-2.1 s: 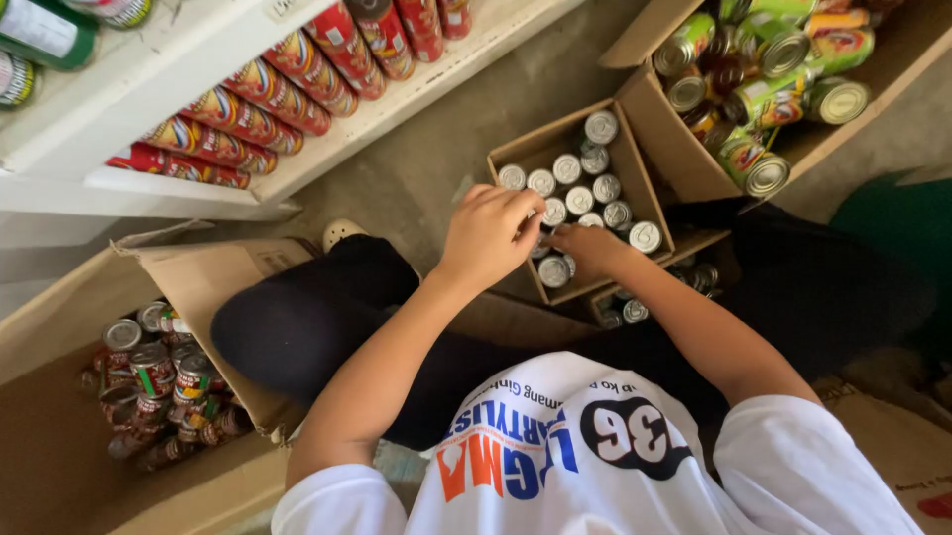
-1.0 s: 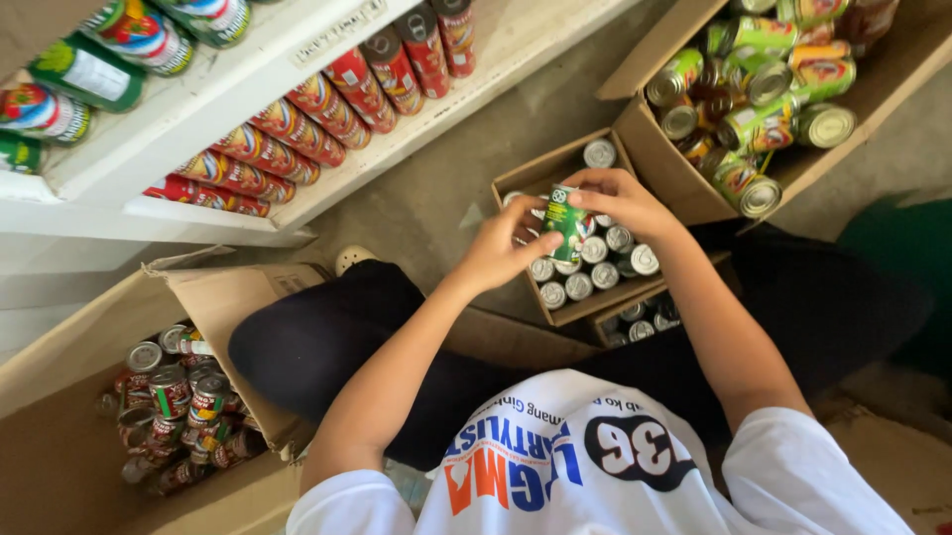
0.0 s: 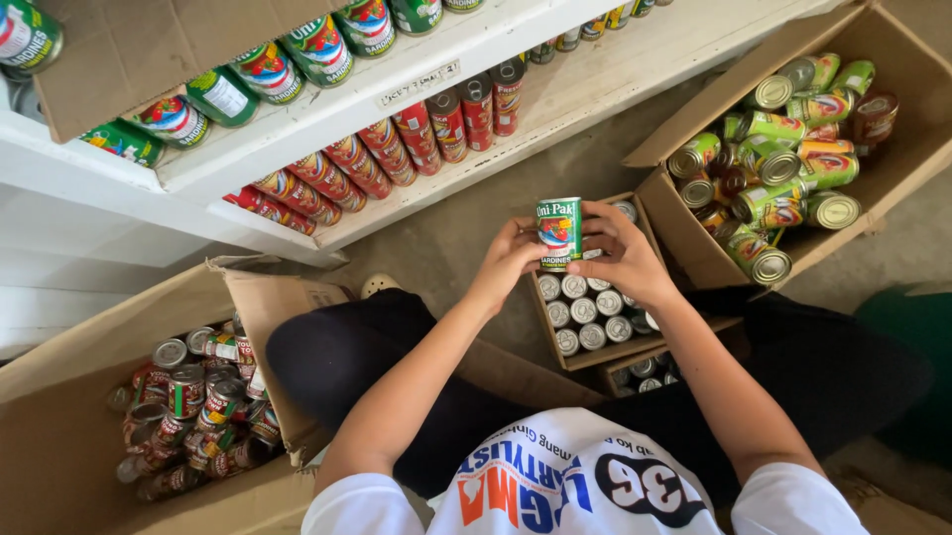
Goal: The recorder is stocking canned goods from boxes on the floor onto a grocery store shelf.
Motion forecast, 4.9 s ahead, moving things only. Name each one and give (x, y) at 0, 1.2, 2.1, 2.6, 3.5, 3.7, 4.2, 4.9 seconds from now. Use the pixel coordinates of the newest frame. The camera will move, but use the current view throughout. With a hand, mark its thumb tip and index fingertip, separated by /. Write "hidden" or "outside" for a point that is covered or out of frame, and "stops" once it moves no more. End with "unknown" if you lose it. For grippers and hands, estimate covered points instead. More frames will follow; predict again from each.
green Uni-Pak sardine can: (559, 233) outside outside outside hidden hidden hidden outside
green Uni-Pak sardine can: (623, 213) (623, 213) (623, 213) (623, 213) (623, 213) (623, 213) (622, 204) (602, 222)
left hand: (544, 247)/(543, 228) outside outside outside (568, 252)/(564, 245) (565, 251)/(563, 243) (567, 248)/(566, 241) (564, 250)/(567, 230)
right hand: (571, 271)/(580, 207) (322, 34)/outside (324, 12)/outside (335, 33)/outside (637, 223)/(643, 175) (642, 242)/(646, 194) (620, 240)/(617, 198) (601, 238)/(600, 223)

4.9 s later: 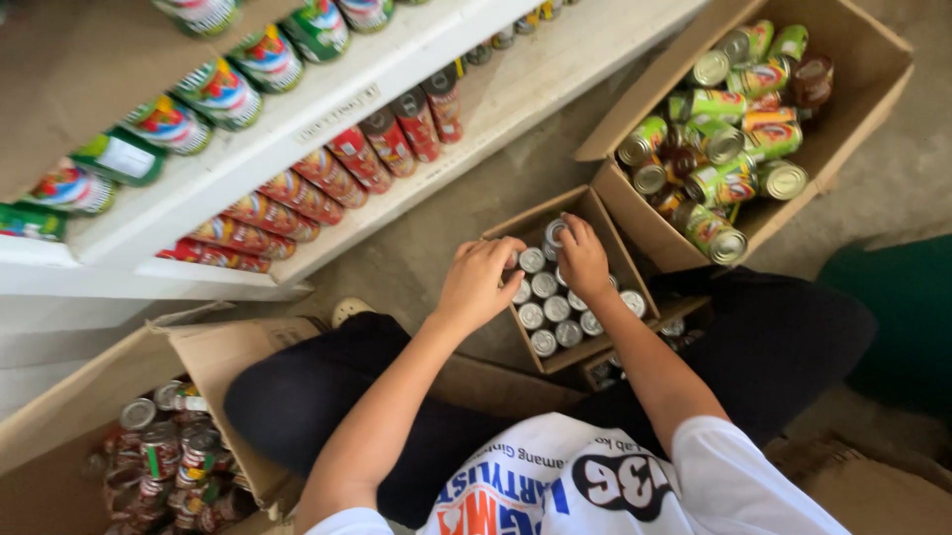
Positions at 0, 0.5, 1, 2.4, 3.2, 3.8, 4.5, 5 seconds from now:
green Uni-Pak sardine can: (559, 235) (502, 223) (469, 224) outside outside outside outside hidden
left hand: (521, 274)/(521, 255) (485, 250)/(504, 216) (469, 242)/(463, 209) outside outside outside outside (412, 184)/(389, 165)
right hand: (562, 248)/(559, 234) (506, 264)/(507, 272) (492, 264)/(510, 208) (150, 64)/outside (158, 35)/outside (165, 35)/outside (193, 67)/outside (465, 186)/(428, 151)

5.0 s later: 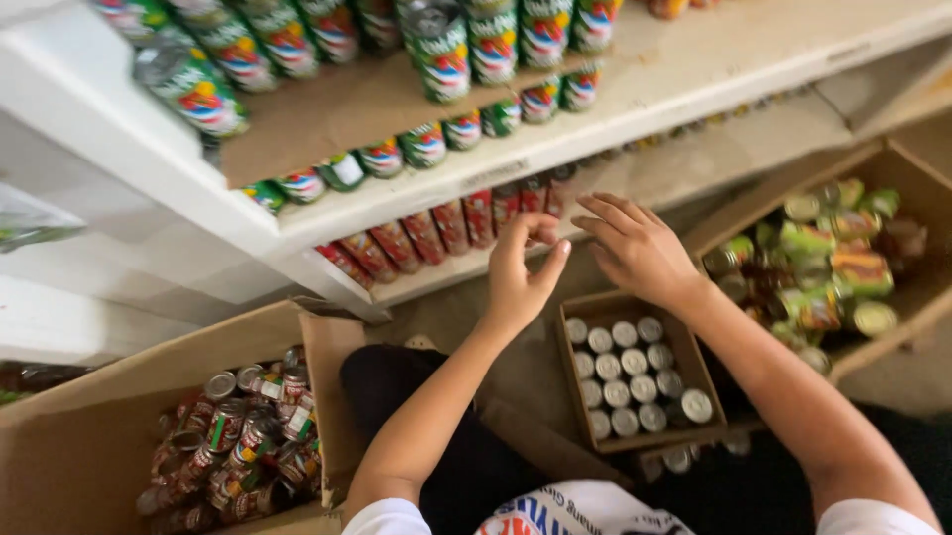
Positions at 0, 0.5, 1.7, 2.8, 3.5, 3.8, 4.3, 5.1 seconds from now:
green Uni-Pak sardine can: (693, 407) (704, 411) (639, 336) (604, 280) outside outside outside outside
left hand: (563, 240)/(550, 222) (649, 381)/(650, 361) (621, 342)/(628, 333) (613, 313)/(597, 275) outside outside (430, 4)/outside (424, 14)/outside
right hand: (597, 253)/(577, 219) (688, 398)/(674, 376) (653, 344)/(640, 311) (625, 304)/(621, 272) (441, 86)/(462, 42) (437, 98)/(459, 44) (437, 102)/(457, 50) (434, 98)/(439, 17)

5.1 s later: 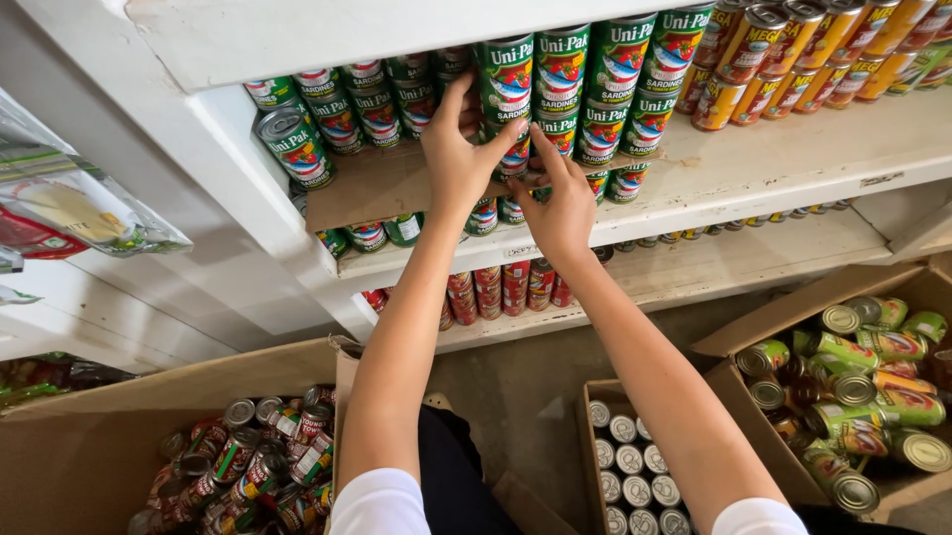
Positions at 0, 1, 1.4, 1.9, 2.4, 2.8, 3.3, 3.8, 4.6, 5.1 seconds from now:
left hand: (524, 122)/(480, 73) (526, 122)/(478, 71) (527, 125)/(471, 81) (514, 141)/(470, 109) (519, 131)/(477, 111) (526, 124)/(472, 91) (521, 117)/(482, 87) (525, 176)/(481, 147) (637, 486)/(639, 475) (609, 508)/(619, 498)
right hand: (514, 186)/(535, 126) (518, 183)/(534, 124) (523, 185)/(538, 127) (549, 215)/(558, 189) (576, 251)/(583, 232) (576, 256)/(586, 236) (578, 262)/(584, 250) (606, 284)/(611, 274) outside/(668, 515) outside/(669, 514)

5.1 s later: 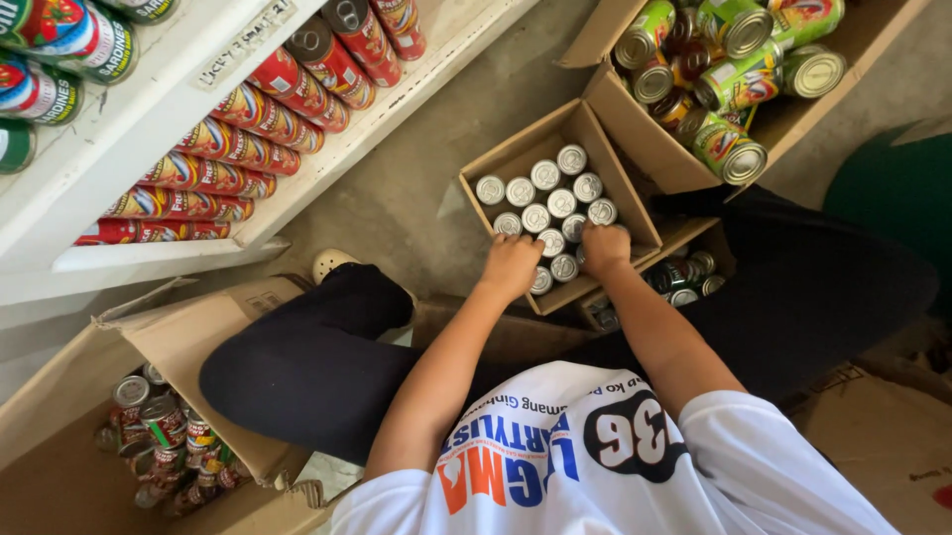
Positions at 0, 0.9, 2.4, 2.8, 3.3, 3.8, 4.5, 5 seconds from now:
green Uni-Pak sardine can: (588, 256) (545, 206) (522, 176) (507, 193) (96, 154) outside outside outside
left hand: (531, 267)/(537, 253) (552, 226)/(537, 177) (526, 204)/(525, 186) (529, 217)/(502, 187) (223, 174)/(144, 131) outside outside outside
right hand: (588, 258)/(593, 230) (584, 181)/(583, 188) (543, 171)/(532, 132) (532, 178)/(530, 127) (245, 157)/(212, 84) (20, 170)/outside (197, 195)/(147, 151) (258, 197)/(220, 164)

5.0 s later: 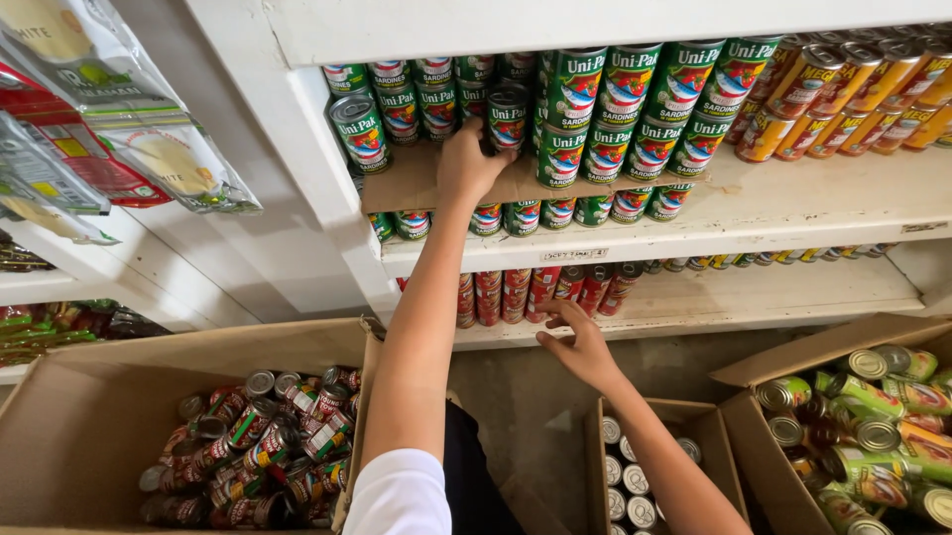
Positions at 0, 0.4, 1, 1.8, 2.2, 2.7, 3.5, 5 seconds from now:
green Uni-Pak sardine can: (506, 119) (510, 122) (521, 107) stops
green Uni-Pak sardine can: (641, 511) (641, 511) (641, 511) (657, 503) (665, 499) (673, 439) (652, 391) (512, 143)
left hand: (515, 154)/(486, 127) (519, 156)/(489, 130) (525, 157)/(498, 128) (672, 506)/(672, 498) (656, 499)/(660, 486) (684, 472)/(674, 427) (625, 380)/(639, 370) (524, 174)/(496, 134)
right hand: (540, 336)/(537, 307) (552, 343)/(552, 314) (657, 407)/(659, 393) (634, 507)/(648, 485) (654, 506)/(673, 485) (720, 435)/(698, 419) (650, 428)/(689, 376) (526, 213)/(538, 161)

